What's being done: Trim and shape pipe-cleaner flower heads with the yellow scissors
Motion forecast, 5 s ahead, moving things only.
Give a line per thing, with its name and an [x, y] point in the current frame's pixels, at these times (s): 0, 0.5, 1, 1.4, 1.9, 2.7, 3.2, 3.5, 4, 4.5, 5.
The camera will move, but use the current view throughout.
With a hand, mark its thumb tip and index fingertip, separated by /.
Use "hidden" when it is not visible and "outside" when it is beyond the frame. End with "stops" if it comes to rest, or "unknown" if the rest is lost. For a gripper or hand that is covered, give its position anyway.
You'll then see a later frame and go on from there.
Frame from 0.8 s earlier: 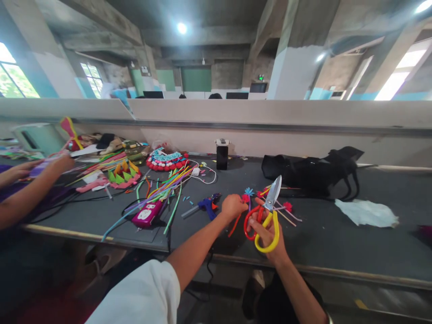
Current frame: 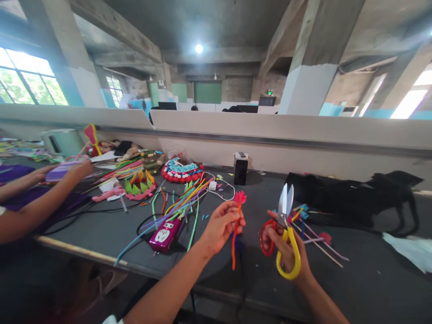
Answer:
scissors with yellow and red handles: [283, 227] [264, 259] [263, 260] [262, 261] [266, 260] [267, 260] [269, 263] stops
pink pipe-cleaner flower with orange stem: [239, 208] [226, 208] [231, 211] [233, 214] [234, 216] [238, 219] [236, 215] [235, 215] [238, 217] [239, 219] [240, 220]
left hand: [241, 216]/[238, 208] [226, 205]/[236, 209] [232, 211]/[238, 216] [234, 212]/[241, 219] [238, 215]/[240, 221] [239, 218]/[244, 232] [234, 215]/[240, 216] [234, 214]/[236, 215] [236, 217]/[237, 218] [239, 221]/[241, 221] [240, 222]/[242, 220]
right hand: [270, 230]/[272, 212] [259, 265]/[250, 251] [257, 268]/[250, 254] [255, 267]/[251, 253] [259, 265]/[254, 252] [258, 265]/[256, 254] [261, 271]/[259, 255] [261, 274]/[258, 257] [262, 272]/[259, 256] [263, 275]/[258, 259] [263, 276]/[256, 264]

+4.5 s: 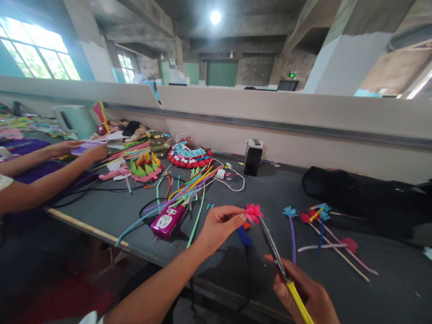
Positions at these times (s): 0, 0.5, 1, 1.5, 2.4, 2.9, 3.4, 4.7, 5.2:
scissors with yellow and red handles: [281, 271] [282, 271] [283, 275] [289, 256] [277, 258] [280, 258] hidden [280, 262] [282, 266]
pink pipe-cleaner flower with orange stem: [250, 215] [251, 216] [250, 216] [243, 193] [246, 202] [248, 206] stops
left hand: [249, 217]/[252, 217] [250, 218]/[253, 216] [251, 218]/[253, 218] [243, 192]/[240, 201] [246, 203]/[245, 210] [247, 207]/[248, 213] [245, 207]/[245, 217] [244, 212]/[247, 214] [246, 214]/[250, 215]
right hand: [273, 282]/[267, 260] [273, 282]/[264, 266] [286, 278]/[261, 276] [289, 266]/[267, 245] [268, 267]/[260, 249] [275, 265]/[260, 258] unknown

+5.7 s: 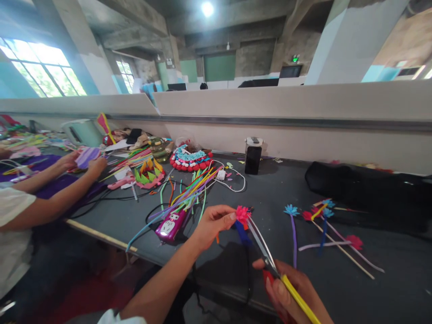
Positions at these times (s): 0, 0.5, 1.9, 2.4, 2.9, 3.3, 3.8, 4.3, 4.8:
left hand: [237, 217]/[239, 219] [235, 214]/[236, 213] [239, 220]/[241, 224] [238, 219]/[237, 220] [241, 223]/[240, 224] [242, 225]/[242, 225] [239, 223]/[241, 224] [237, 218]/[238, 215] [240, 222]/[244, 219]
right hand: [273, 280]/[255, 270] [266, 286]/[258, 268] [281, 280]/[256, 280] [267, 282]/[260, 265] [266, 280]/[261, 261] [271, 283]/[259, 276] unknown

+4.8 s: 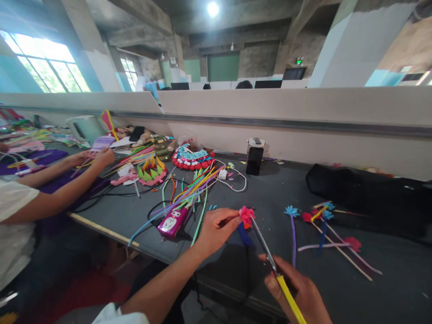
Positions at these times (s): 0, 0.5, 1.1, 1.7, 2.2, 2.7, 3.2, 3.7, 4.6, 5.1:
scissors with yellow and red handles: [274, 267] [276, 271] [272, 270] [262, 268] [259, 266] [260, 264] [258, 267] [258, 267] [258, 270] [260, 267]
pink pipe-cleaner flower with orange stem: [243, 216] [243, 217] [241, 219] [234, 212] [235, 212] [236, 213] [237, 214] [236, 215] [233, 217] [226, 210]
left hand: [242, 219]/[246, 217] [243, 221]/[244, 219] [240, 219]/[240, 227] [232, 211]/[232, 216] [233, 214]/[234, 218] [233, 215]/[235, 219] [236, 217]/[237, 222] [235, 217]/[237, 221] [234, 219]/[239, 230] [229, 212]/[233, 221]
right hand: [264, 277]/[260, 262] [284, 273]/[257, 279] [268, 279]/[255, 271] [254, 278]/[252, 258] [248, 273]/[249, 256] [249, 272]/[250, 256] [255, 273]/[243, 265] [256, 275]/[245, 266] [256, 277]/[240, 270] [249, 279]/[249, 257]

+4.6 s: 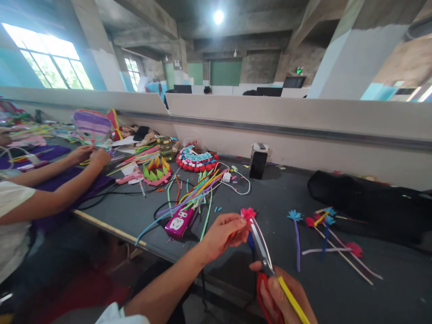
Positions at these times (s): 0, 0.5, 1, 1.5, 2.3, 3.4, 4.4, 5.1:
scissors with yellow and red handles: [269, 270] [270, 268] [268, 264] [269, 264] [270, 270] [274, 269] [274, 270] [271, 248]
pink pipe-cleaner flower with orange stem: [245, 218] [239, 211] [244, 214] [245, 216] [246, 218] [246, 218] [243, 217] [229, 210]
left hand: [247, 219]/[250, 230] [242, 212]/[244, 221] [248, 220]/[251, 226] [248, 221]/[251, 228] [248, 222]/[250, 231] [248, 223]/[253, 232] [245, 219]/[250, 227] [226, 209]/[220, 225]
right hand: [269, 276]/[250, 270] [260, 278]/[258, 258] [261, 272]/[264, 250] [261, 272]/[262, 252] [269, 278]/[252, 269] [265, 278]/[259, 262] [271, 279]/[258, 267] [263, 253]/[264, 235]

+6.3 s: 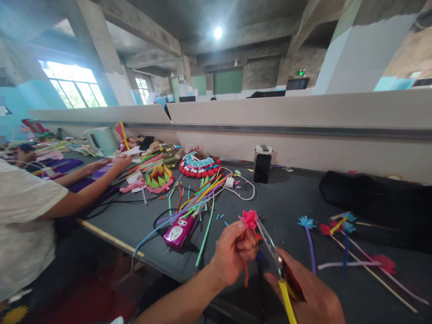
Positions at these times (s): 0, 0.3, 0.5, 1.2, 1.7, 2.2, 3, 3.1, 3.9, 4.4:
scissors with yellow and red handles: [281, 269] [284, 270] [291, 274] [298, 281] [298, 279] [296, 280] [296, 281] [295, 280] stops
pink pipe-cleaner flower with orange stem: [248, 224] [250, 223] [250, 220] [254, 226] [251, 223] [254, 226] [255, 226] [255, 226] [255, 230] [238, 213]
left hand: [245, 225]/[247, 245] [249, 224]/[252, 240] [250, 221]/[249, 228] [253, 223]/[245, 233] [251, 219]/[245, 230] [253, 225]/[248, 236] [253, 223]/[250, 236] [253, 223]/[251, 237] [254, 226]/[249, 237] [238, 213]/[242, 220]
right hand: [270, 275]/[274, 252] [276, 278]/[275, 259] [280, 282]/[275, 265] [291, 290]/[287, 267] [291, 287]/[291, 263] [290, 289]/[288, 265] stops

